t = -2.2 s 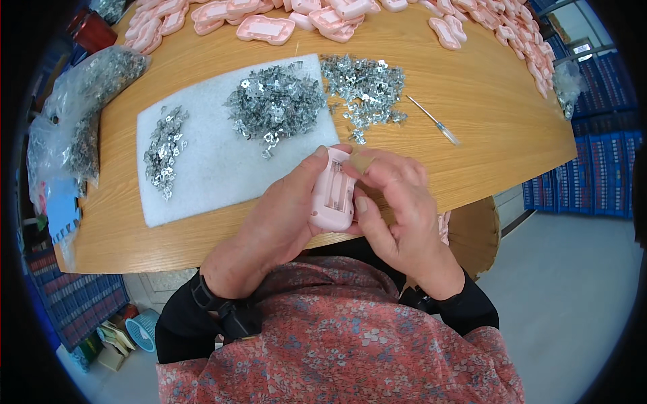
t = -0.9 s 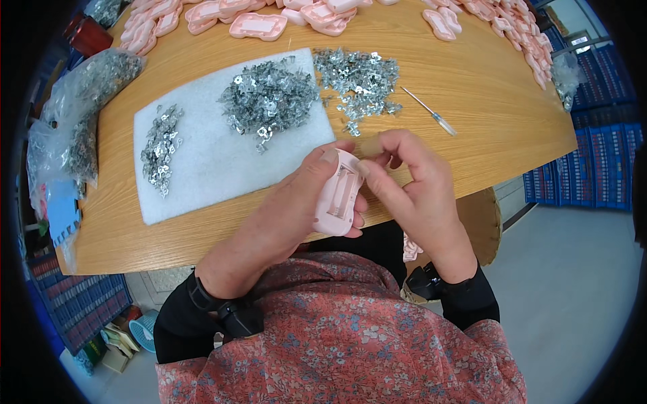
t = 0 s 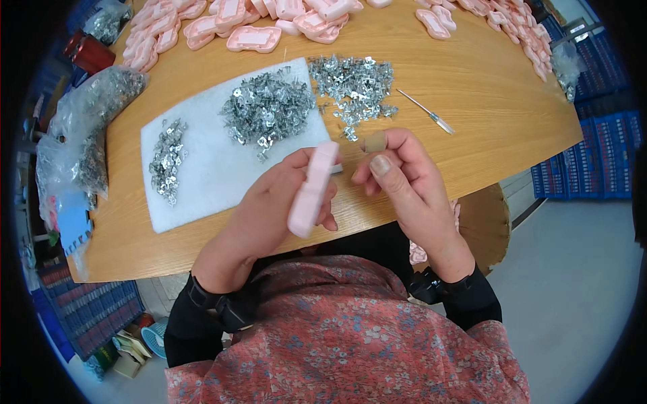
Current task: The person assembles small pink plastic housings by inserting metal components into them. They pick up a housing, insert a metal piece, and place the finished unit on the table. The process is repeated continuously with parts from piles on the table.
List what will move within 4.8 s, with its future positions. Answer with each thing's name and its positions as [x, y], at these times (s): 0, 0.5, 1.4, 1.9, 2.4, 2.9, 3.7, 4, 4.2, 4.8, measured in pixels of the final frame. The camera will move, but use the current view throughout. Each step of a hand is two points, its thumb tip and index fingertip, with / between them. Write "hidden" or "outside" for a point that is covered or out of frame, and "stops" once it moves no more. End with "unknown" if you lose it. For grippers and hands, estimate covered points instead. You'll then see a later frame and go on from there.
pink plastic housing: [313, 189] [295, 183] [452, 227] hidden hidden hidden hidden hidden hidden hidden
pink plastic housing: [254, 38] [254, 38] [254, 38] [255, 40] [199, 99] [220, 231] [211, 231] [224, 224] [276, 210] [329, 108]
small metal battery contact plate: hidden hidden hidden hidden hidden hidden [353, 123] [347, 133] [355, 147] [359, 149]
left hand: [314, 166]/[338, 163] [299, 148]/[320, 148] [339, 140]/[348, 127] [251, 51]/[269, 32] [228, 107]/[225, 87] [245, 250]/[257, 212] [216, 222]/[231, 189] [236, 210]/[236, 182] [302, 200]/[293, 165] [346, 130]/[332, 104]
right hand: [374, 163]/[367, 147] [336, 210]/[329, 193] [466, 226]/[466, 212] [467, 195]/[470, 191] [383, 153]/[387, 142] [364, 141]/[367, 134] [359, 127]/[357, 118] [355, 134]/[355, 123] [365, 150]/[364, 137] [368, 147]/[372, 137]

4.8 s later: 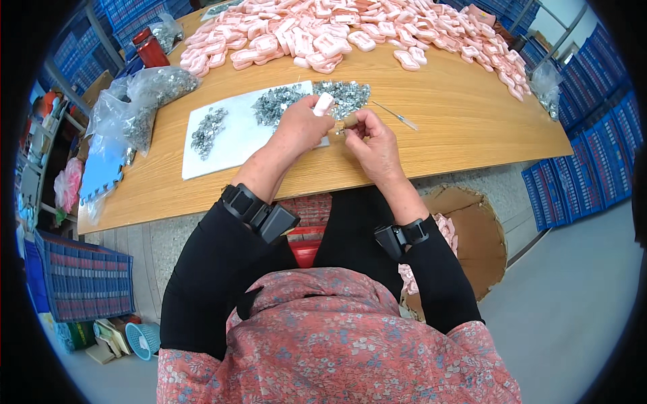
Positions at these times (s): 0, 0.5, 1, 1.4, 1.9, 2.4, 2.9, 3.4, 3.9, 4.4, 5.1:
pink plastic housing: [321, 106] [332, 98] [326, 95] [325, 100] [309, 111] [303, 131] [305, 140] [305, 138] [318, 144] [299, 129] [333, 132]
small metal battery contact plate: [341, 132] [346, 134] [352, 129] [342, 131] [342, 121] [318, 125] [318, 136] hidden hidden hidden hidden
left hand: [333, 121]/[325, 109] [333, 113]/[327, 97] [332, 109]/[324, 97] [340, 128]/[344, 115] [330, 111]/[334, 113] [292, 112]/[332, 123] [305, 127]/[333, 153] [303, 127]/[338, 143] [319, 154]/[329, 148] [303, 126]/[326, 138] [328, 158]/[331, 146]
right hand: [347, 132]/[349, 123] [351, 135]/[354, 128] [357, 131]/[359, 122] [349, 132]/[350, 120] [347, 125]/[349, 114] [327, 131]/[327, 119] [328, 139]/[328, 130] [328, 137]/[332, 131] [332, 141]/[337, 135] [333, 142]/[328, 131] [364, 157]/[358, 144]

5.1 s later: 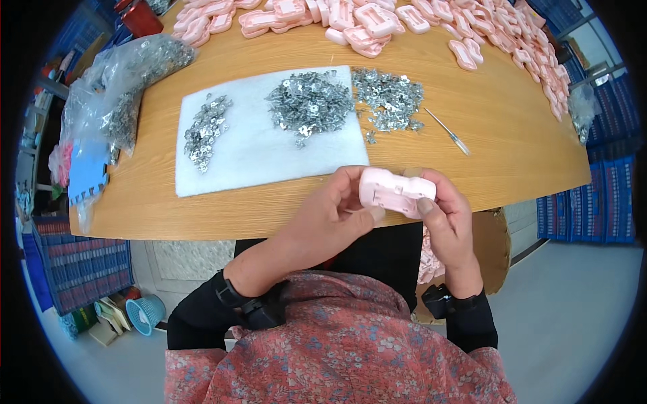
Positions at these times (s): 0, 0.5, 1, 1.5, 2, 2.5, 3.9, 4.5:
pink plastic housing: [396, 193] [294, 213] [272, 188] [297, 191] [304, 197] [319, 212] [292, 202] [290, 206]
small metal battery contact: hidden hidden [323, 144] [310, 174] [311, 174] hidden hidden hidden
left hand: [372, 199]/[374, 173] [281, 194]/[315, 180] [247, 161]/[285, 148] [279, 159]/[312, 154] [292, 167]/[322, 159] [311, 195]/[324, 174] [290, 168]/[334, 176] [287, 173]/[323, 189]
right hand: [416, 204]/[410, 179] [320, 153]/[319, 133] [329, 148]/[332, 130] [319, 176]/[319, 158] [324, 172]/[329, 153] [329, 178]/[334, 165] [323, 183]/[335, 163] [320, 189]/[326, 179]

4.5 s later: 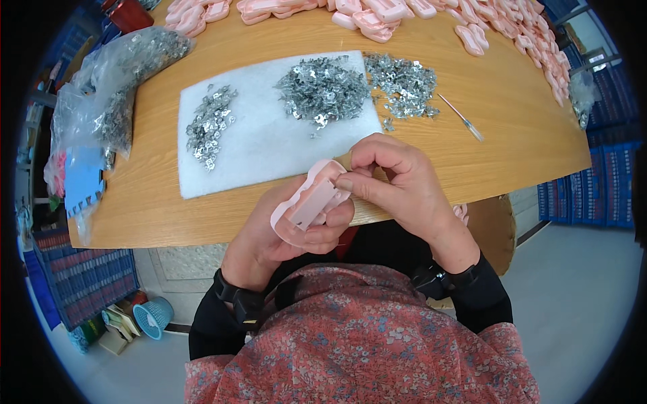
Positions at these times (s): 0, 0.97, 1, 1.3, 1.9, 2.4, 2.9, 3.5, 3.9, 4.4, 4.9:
pink plastic housing: [311, 202] [226, 196] [228, 191] [248, 178] [279, 171] [293, 178] [298, 182] [308, 191] [320, 197] [303, 203] [324, 213]
small metal battery contact: hidden [241, 125] [245, 128] [258, 176] [298, 148] [285, 159] hidden hidden hidden hidden hidden
left hand: [306, 166]/[346, 183] [225, 182]/[238, 151] [225, 178]/[237, 148] [252, 167]/[262, 137] [251, 141]/[285, 125] [264, 140]/[300, 135] [269, 144]/[309, 139] [295, 166]/[306, 147] [315, 175]/[317, 157] [303, 170]/[337, 179] [322, 180]/[363, 199]
right hand: [344, 183]/[348, 171] [254, 126]/[252, 115] [256, 129]/[255, 117] [272, 172]/[263, 161] [307, 148]/[312, 136] [307, 164]/[298, 152] [317, 154]/[321, 136] [322, 154]/[320, 146] [328, 152]/[327, 139] [335, 182]/[333, 164] [357, 184]/[343, 171]

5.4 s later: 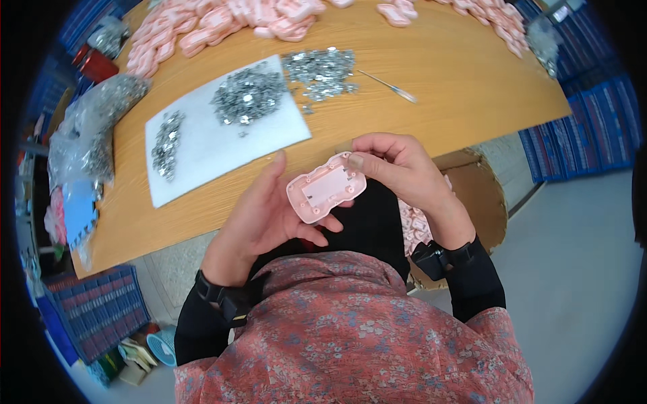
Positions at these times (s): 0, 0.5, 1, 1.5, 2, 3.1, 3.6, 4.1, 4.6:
pink plastic housing: [326, 188] [420, 201] hidden hidden hidden hidden hidden hidden hidden
pink plastic housing: [300, 6] [300, 6] [300, 6] [294, 3] [339, 15] [305, 183] [281, 177] stops
left hand: [287, 155]/[340, 175] [358, 167]/[362, 165] [309, 22]/[308, 1] [284, 8]/outside [314, 35]/[333, 10] [315, 178]/[330, 167] [263, 146]/[304, 147] [261, 143]/[305, 147] [257, 148]/[297, 151]
right hand: [353, 159]/[343, 157] [439, 191]/[431, 182] [455, 186]/[455, 179] [436, 176]/[436, 169] [410, 110]/[385, 105] [326, 158]/[328, 152] [382, 112]/[385, 108] [368, 91]/[371, 83] [352, 106]/[352, 100]

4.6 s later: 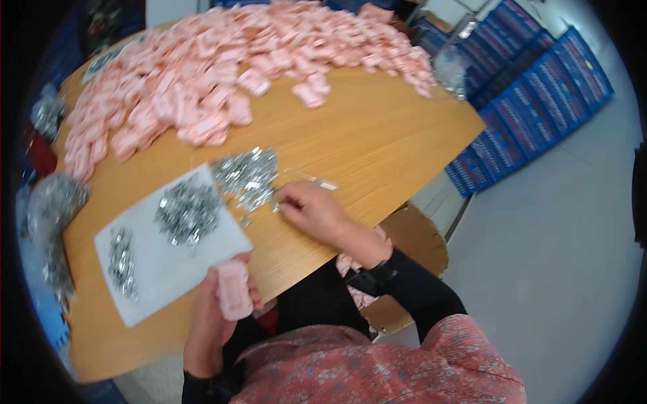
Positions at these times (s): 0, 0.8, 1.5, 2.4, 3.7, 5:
pink plastic housing: [234, 289] [234, 289] [232, 290] [219, 285] [209, 281] [213, 279]
left hand: [209, 264]/[244, 259] [210, 264]/[245, 258] [228, 277]/[243, 259] [205, 267]/[222, 252] [195, 268]/[214, 252] [198, 272]/[219, 255]

